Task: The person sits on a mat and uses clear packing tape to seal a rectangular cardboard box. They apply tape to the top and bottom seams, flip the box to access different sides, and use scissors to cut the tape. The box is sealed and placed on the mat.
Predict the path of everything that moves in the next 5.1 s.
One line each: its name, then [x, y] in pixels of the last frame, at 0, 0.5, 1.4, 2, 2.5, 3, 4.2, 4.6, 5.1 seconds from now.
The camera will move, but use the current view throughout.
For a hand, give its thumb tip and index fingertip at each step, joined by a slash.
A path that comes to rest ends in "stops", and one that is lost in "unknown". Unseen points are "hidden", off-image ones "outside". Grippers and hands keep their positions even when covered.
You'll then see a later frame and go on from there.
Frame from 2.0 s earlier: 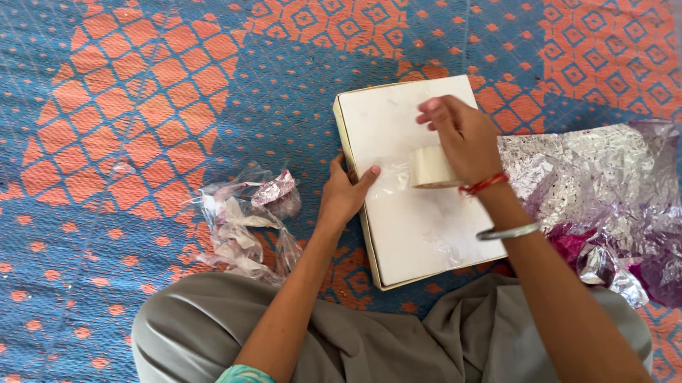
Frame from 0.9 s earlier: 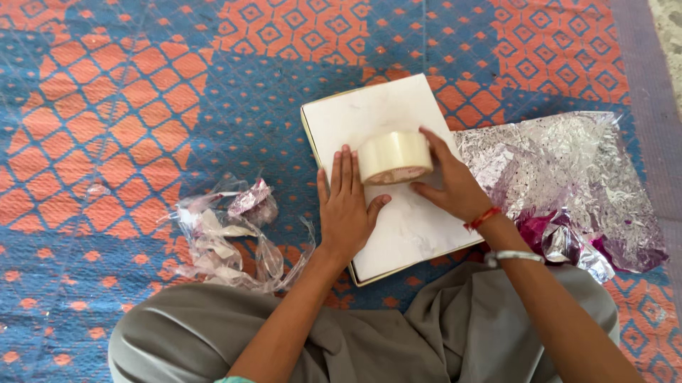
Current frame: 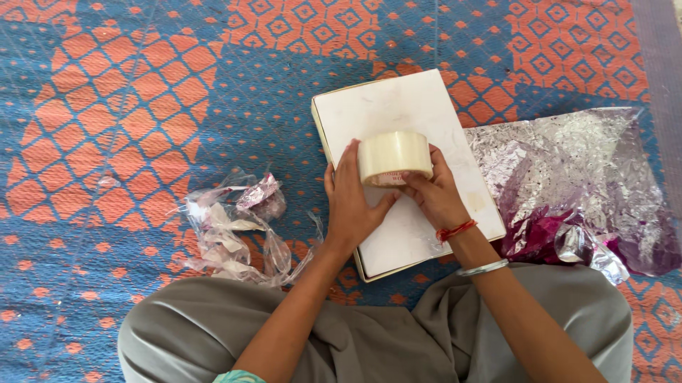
roll of clear packing tape: [394, 159] [392, 169] [409, 173] stops
left hand: [398, 194]/[354, 142] [380, 178]/[371, 147] [357, 178]/[349, 179] [341, 169]/[345, 172] [348, 162]/[332, 144] [367, 163]/[367, 161] [359, 151]/[363, 160] [361, 160]/[336, 126] [347, 158]/[344, 137]
right hand: [409, 173]/[415, 147] [396, 189]/[410, 136] [423, 175]/[430, 156] [422, 175]/[430, 156] [422, 174]/[430, 156] [418, 175]/[427, 157] [416, 176]/[425, 157] [420, 172]/[426, 155] [420, 172]/[423, 149]

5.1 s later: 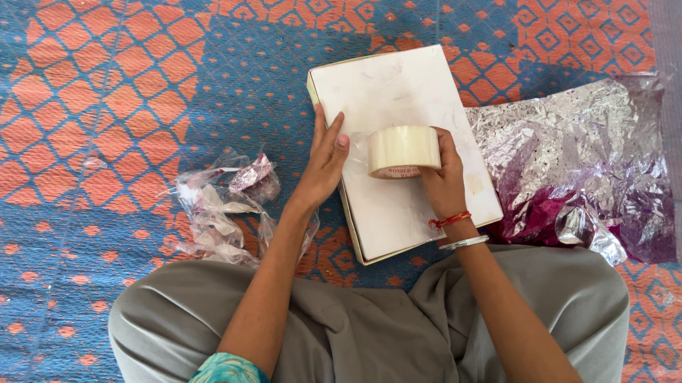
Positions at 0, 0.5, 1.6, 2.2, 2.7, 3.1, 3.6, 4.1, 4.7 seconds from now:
white and cream cardboard box: [403, 153] [407, 153] [361, 120] [401, 118] [391, 127] [389, 129] [401, 143] [396, 136] [404, 133]
roll of clear packing tape: [404, 151] [407, 142] [443, 94] [459, 124] [435, 151] [429, 176] [432, 182] [425, 154] [429, 173]
left hand: [344, 139]/[341, 118] [340, 147]/[336, 116] [386, 114]/[299, 56] [380, 134]/[357, 51] [384, 119]/[360, 39] [378, 102]/[359, 35] [367, 124]/[355, 71] [393, 218]/[382, 151] [393, 191]/[382, 140]
right hand: [419, 154]/[422, 131] [432, 146]/[426, 110] [442, 107]/[420, 88] [459, 141]/[453, 116] [438, 174]/[447, 145] [438, 201]/[453, 176] [427, 204]/[453, 188] [415, 182]/[436, 144] [409, 185]/[431, 137]

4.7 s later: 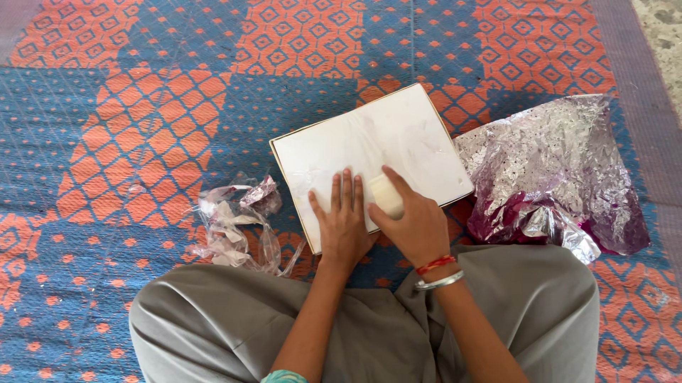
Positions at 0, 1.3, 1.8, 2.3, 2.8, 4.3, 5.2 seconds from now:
roll of clear packing tape: [386, 197] [436, 173] [400, 222] [386, 240] [382, 248] [388, 258] [388, 258]
left hand: [372, 221]/[355, 175] [392, 234]/[367, 183] [379, 208]/[368, 211] [372, 204]/[364, 209] [346, 179]/[337, 169] [356, 176]/[352, 149] [358, 243]/[382, 218]
right hand: [368, 207]/[385, 167] [443, 151]/[439, 139] [396, 211]/[400, 193] [372, 252]/[383, 212] [369, 248]/[379, 210] [376, 190]/[379, 158] [418, 258]/[386, 220]

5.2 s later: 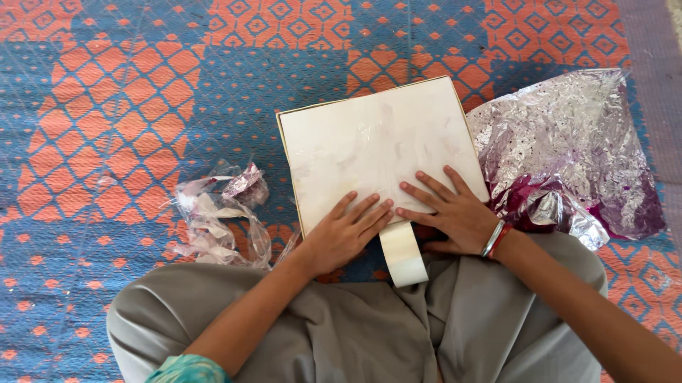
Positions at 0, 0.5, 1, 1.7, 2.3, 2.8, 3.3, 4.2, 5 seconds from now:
white and cream cardboard box: [380, 162] [380, 160] [395, 157] [381, 169] [380, 155] [381, 156] [381, 155] [376, 153] [370, 159]
roll of clear packing tape: [403, 254] [403, 254] [403, 254] [366, 118] [384, 76] [389, 75] [391, 73] [369, 80] [272, 163]
left hand: [365, 235]/[390, 208] [360, 224]/[390, 206] [362, 222]/[381, 205] [346, 184]/[322, 146] [358, 189]/[330, 141] [356, 196]/[336, 147] [351, 195]/[336, 147] [375, 178]/[331, 136] [309, 169]/[316, 163]
right hand: [430, 248]/[394, 209] [414, 223]/[393, 194] [401, 221]/[384, 180] [379, 190]/[399, 155] [375, 161]/[403, 123] [376, 159]/[403, 116] [376, 157]/[402, 116] [362, 161]/[384, 120] [321, 204]/[315, 166]

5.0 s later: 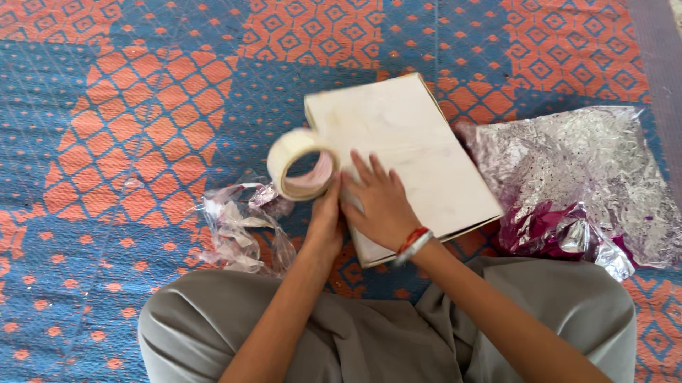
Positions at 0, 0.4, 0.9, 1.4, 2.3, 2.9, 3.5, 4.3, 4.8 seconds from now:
blue-handled scissors: hidden hidden hidden [541, 128] [541, 128] [541, 128] [526, 130] [560, 146] [450, 164]
left hand: [335, 173]/[341, 168] [339, 183]/[340, 185] [349, 190]/[324, 191] [347, 193]/[328, 193] [401, 213]/[394, 200] [410, 229]/[396, 194] [405, 228]/[390, 194] [406, 233]/[393, 194] [401, 229]/[389, 187]
right hand: [345, 208]/[342, 171] [349, 221]/[344, 179] [337, 210]/[335, 167] [332, 218]/[335, 170] [385, 236]/[367, 206] [493, 144]/[484, 136] [520, 144]/[528, 144] [550, 140]/[563, 138] [482, 191]/[485, 168]

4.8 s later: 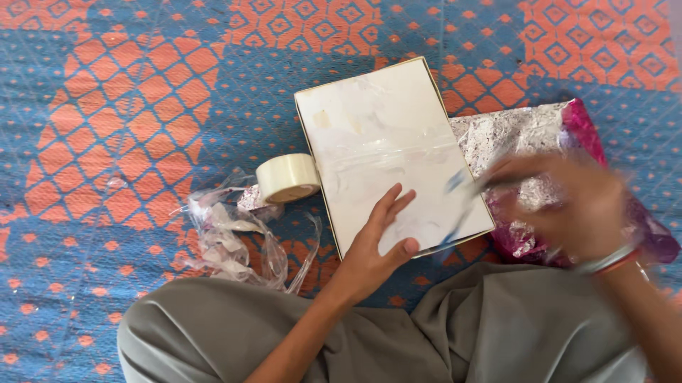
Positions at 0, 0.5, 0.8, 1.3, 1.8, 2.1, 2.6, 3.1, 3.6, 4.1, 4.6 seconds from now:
roll of clear packing tape: [288, 178] [288, 178] [288, 178] [288, 178] [309, 178] [294, 178] [289, 190] [286, 195] [288, 197] [281, 206] [256, 161]
blue-handled scissors: [476, 189] [353, 295] [345, 304] [338, 289] [370, 263] [344, 261] [320, 235] [320, 232] [311, 220] [305, 205] [350, 178]
left hand: [411, 246]/[396, 191] [322, 200]/[351, 211] [288, 185]/[312, 194] [285, 172]/[309, 179] [317, 196]/[297, 157] [292, 191]/[284, 150] [310, 206]/[281, 172] [282, 209]/[268, 173] [280, 215]/[270, 173] [270, 220]/[265, 180] [309, 168]/[292, 161]
right hand: [503, 199]/[508, 174] [398, 269]/[405, 251] [395, 293]/[404, 286] [357, 300]/[380, 291] [403, 278]/[408, 316] [382, 266]/[395, 309] [355, 236]/[369, 281] [347, 241]/[369, 277] [340, 222]/[362, 266] [330, 214]/[356, 247] [355, 208]/[363, 228]

